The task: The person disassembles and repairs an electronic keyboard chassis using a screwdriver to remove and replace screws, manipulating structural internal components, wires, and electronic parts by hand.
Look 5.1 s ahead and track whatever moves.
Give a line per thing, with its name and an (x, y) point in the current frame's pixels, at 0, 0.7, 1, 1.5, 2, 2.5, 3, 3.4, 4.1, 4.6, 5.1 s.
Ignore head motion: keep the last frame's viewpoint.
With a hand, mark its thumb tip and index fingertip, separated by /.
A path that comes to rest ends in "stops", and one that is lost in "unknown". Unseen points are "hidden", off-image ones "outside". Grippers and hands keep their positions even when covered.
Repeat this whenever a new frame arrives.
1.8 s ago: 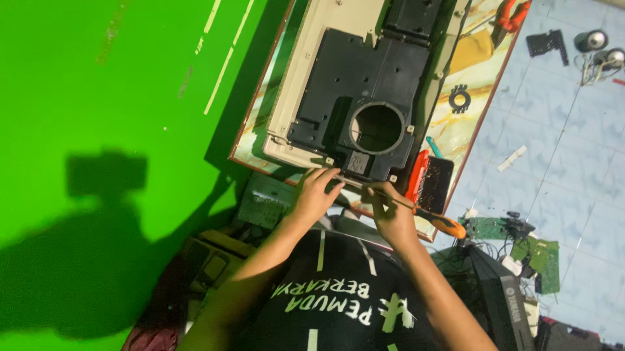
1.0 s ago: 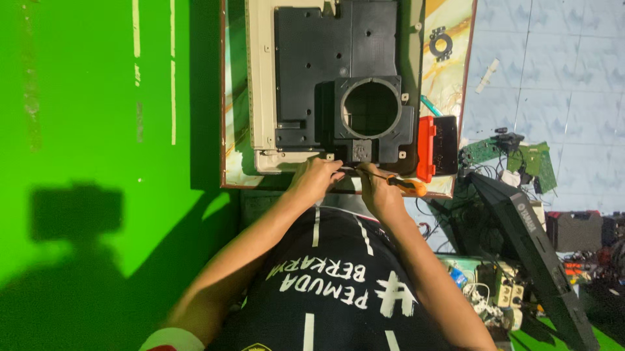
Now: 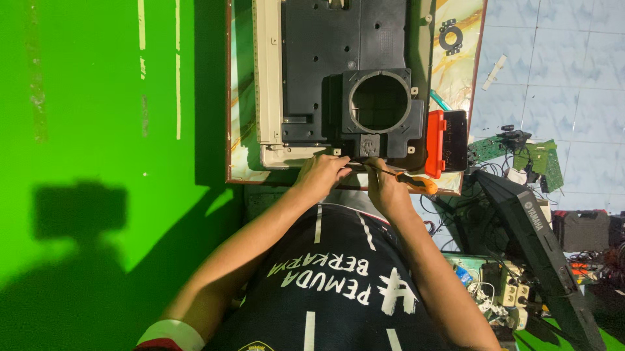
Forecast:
orange and black screwdriver: (401, 177) (378, 175) (377, 174) (381, 176) (378, 174) (378, 170) (378, 166) (383, 168) (377, 172) (381, 173) (390, 172)
left hand: (349, 170)/(349, 161) (352, 170)/(363, 150) (382, 188)/(390, 165) (372, 180)/(382, 161) (374, 180)/(374, 165) (378, 186)/(380, 180) (372, 173)/(374, 156) (373, 179)/(377, 160) (366, 182)/(377, 169) (373, 186)/(379, 169) (374, 186)/(374, 175)
right hand: (371, 169)/(369, 163) (364, 177)/(360, 163) (364, 179)/(360, 172) (369, 177)/(382, 169) (366, 185)/(376, 163) (383, 168)/(391, 150) (372, 175)/(389, 149) (380, 181)/(385, 159) (372, 198)/(376, 161) (374, 190)/(373, 156) (374, 186)/(385, 140)

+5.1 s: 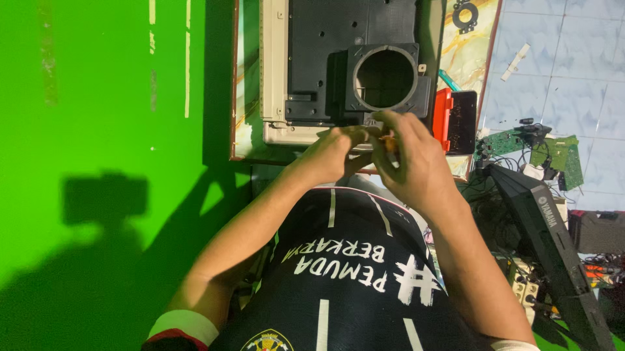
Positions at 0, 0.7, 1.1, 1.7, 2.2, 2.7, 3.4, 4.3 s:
orange and black screwdriver: (387, 142) (363, 136) (375, 140) (404, 127) (405, 113) (355, 82) (393, 110) (581, 65)
left hand: (371, 159)/(372, 148) (376, 146)/(379, 134) (387, 148)/(393, 129) (331, 153)/(352, 131) (342, 154)/(344, 155) (342, 144)/(358, 136) (412, 156)/(418, 150) (437, 160)/(435, 147)
right hand: (368, 153)/(380, 103) (399, 143)/(399, 108) (364, 153)/(363, 147) (368, 144)/(366, 138) (355, 146)/(354, 139) (348, 154)/(348, 142) (416, 163)/(415, 153) (481, 128)/(461, 133)

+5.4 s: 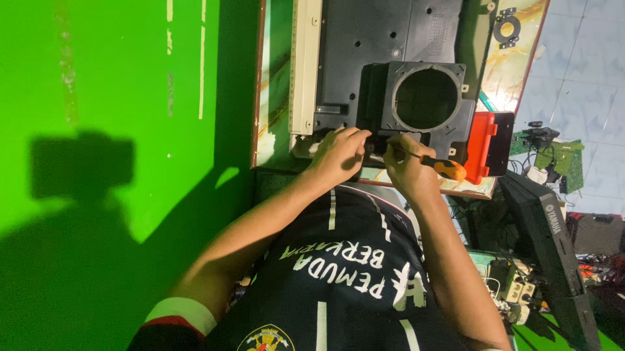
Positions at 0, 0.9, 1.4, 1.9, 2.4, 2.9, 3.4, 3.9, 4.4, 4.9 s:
orange and black screwdriver: (430, 162) (421, 162) (422, 165) (417, 152) (424, 148) (419, 152) (411, 154) (416, 155) (421, 156) (426, 152)
left hand: (359, 154)/(370, 135) (356, 144)/(371, 131) (356, 142)/(370, 133) (398, 165)/(413, 136) (414, 156)/(430, 133) (400, 159)/(414, 146) (401, 161)/(418, 149) (409, 162)/(412, 146) (405, 161)/(422, 149) (407, 157)/(412, 149)
right hand: (389, 147)/(392, 142) (390, 148)/(397, 144) (390, 148)/(396, 144) (391, 153)/(392, 146) (457, 153)/(454, 126) (418, 158)/(424, 136) (416, 161)/(418, 142) (412, 163)/(417, 142) (427, 164)/(429, 139) (434, 174)/(436, 142)

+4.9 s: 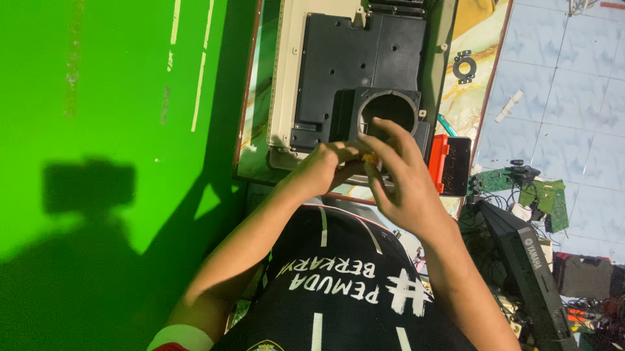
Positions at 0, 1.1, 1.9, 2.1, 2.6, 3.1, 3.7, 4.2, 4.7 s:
orange and black screwdriver: (369, 158) (373, 160) (370, 166) (349, 161) (361, 159) (397, 144) (411, 111) (359, 98) (351, 123)
left hand: (360, 166)/(365, 159) (363, 173)/(371, 160) (360, 173)/(360, 168) (363, 166)/(353, 159) (375, 172)/(364, 156) (333, 169)/(341, 152) (333, 169)/(342, 167) (337, 156)/(347, 168) (355, 178)/(364, 155)
right hand: (369, 173)/(366, 142) (359, 168)/(367, 142) (349, 170)/(359, 131) (359, 182)/(368, 133) (348, 169)/(349, 161) (357, 161)/(358, 154) (355, 151)/(357, 150) (342, 169)/(341, 163) (357, 185)/(357, 181)

